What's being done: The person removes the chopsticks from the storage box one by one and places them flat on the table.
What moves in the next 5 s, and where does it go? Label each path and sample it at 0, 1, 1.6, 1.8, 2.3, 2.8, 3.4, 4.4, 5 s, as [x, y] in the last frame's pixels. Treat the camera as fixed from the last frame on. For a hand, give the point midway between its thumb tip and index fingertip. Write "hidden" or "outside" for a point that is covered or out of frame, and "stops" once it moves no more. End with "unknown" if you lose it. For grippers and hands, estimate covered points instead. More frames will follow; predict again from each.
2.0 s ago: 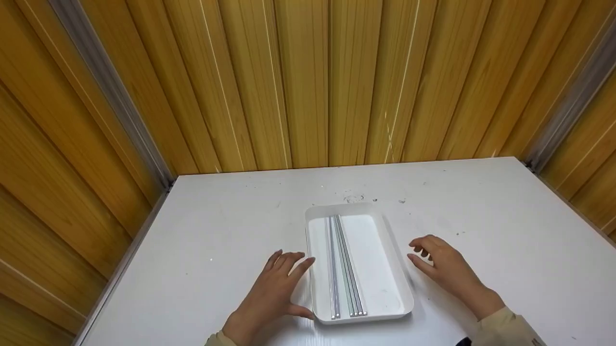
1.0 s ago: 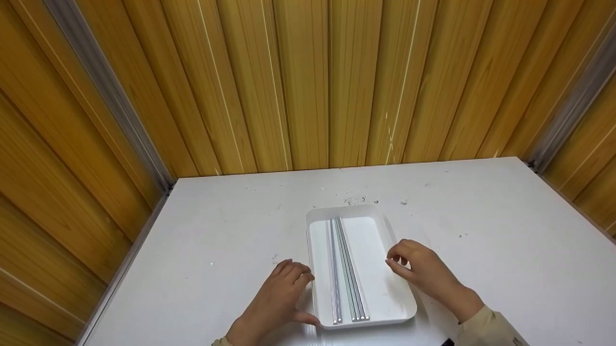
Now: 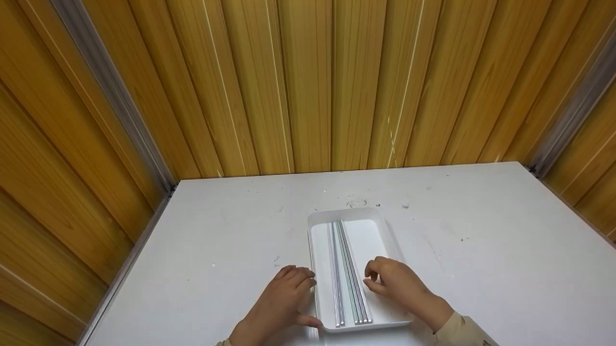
white chopstick: [357, 270] [357, 270] [359, 270] [359, 270] [365, 266] [375, 258] [398, 253] [409, 258] [408, 260]
right hand: [373, 283] [368, 292] [370, 292] [370, 292] [377, 290] [388, 281] [407, 272] [419, 277] [416, 281]

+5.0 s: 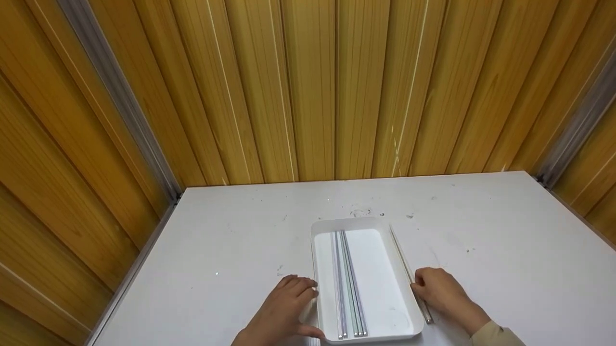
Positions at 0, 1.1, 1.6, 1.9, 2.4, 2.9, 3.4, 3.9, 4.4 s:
right hand: [421, 293] [422, 291] [419, 283] [415, 280] [403, 280] [387, 286] [374, 297] [368, 304] [366, 304]

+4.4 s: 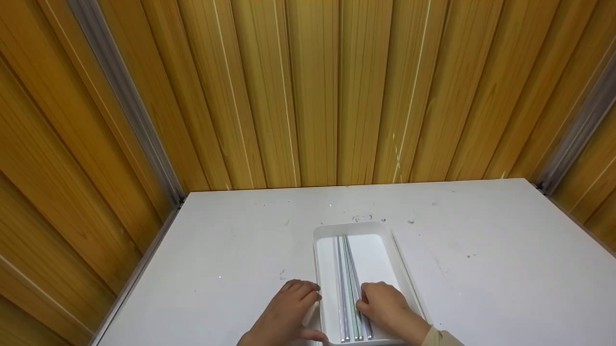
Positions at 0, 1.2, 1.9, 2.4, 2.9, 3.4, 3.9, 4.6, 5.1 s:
purple chopstick: [358, 285] [362, 285] [376, 275] [388, 269] [400, 267] [409, 270] [414, 275] stops
right hand: [368, 309] [372, 309] [389, 301] [400, 293] [412, 291] [423, 293] [426, 296] [431, 299] [431, 300]

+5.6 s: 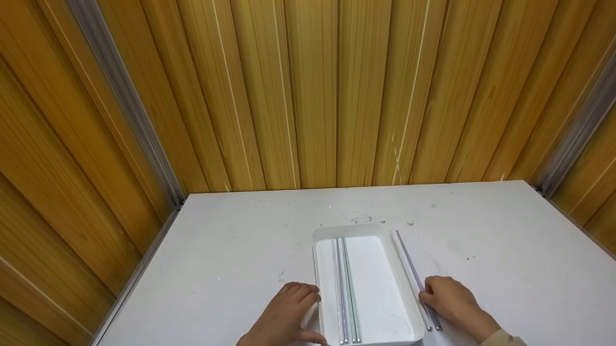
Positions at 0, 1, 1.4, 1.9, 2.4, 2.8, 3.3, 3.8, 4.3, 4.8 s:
right hand: [431, 302] [426, 292] [420, 290] [409, 288] [396, 291] [384, 293] [372, 300] [363, 306] stops

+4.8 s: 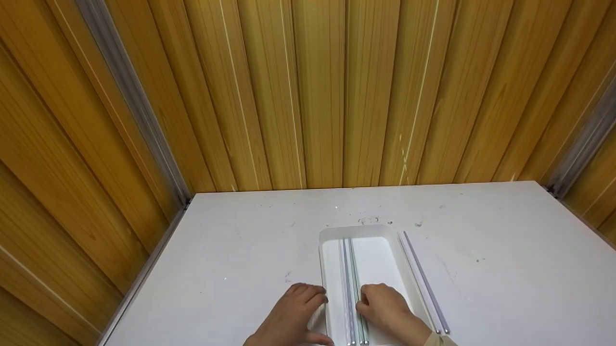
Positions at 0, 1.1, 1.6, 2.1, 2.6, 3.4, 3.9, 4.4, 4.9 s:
pale green chopstick: [359, 290] [360, 290] [362, 289] [373, 286] [393, 279] [417, 275] [428, 272] [437, 275] [439, 280]
right hand: [369, 310] [370, 311] [372, 309] [384, 305] [404, 298] [428, 293] [440, 293] [450, 297] [452, 301]

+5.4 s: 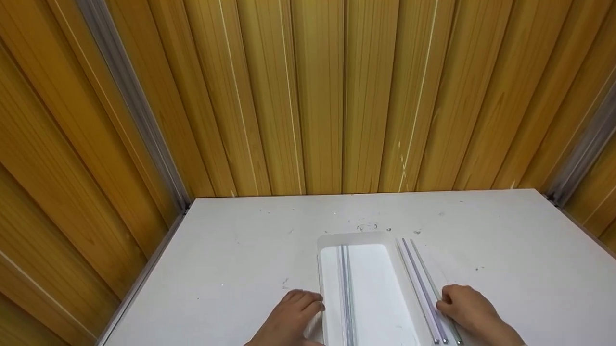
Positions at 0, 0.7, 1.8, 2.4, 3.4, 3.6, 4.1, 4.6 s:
pale green chopstick: [435, 290] [436, 291] [418, 290] stops
right hand: [449, 311] [448, 307] [424, 295] [404, 297] [378, 309] [373, 312] [365, 319] [361, 320]

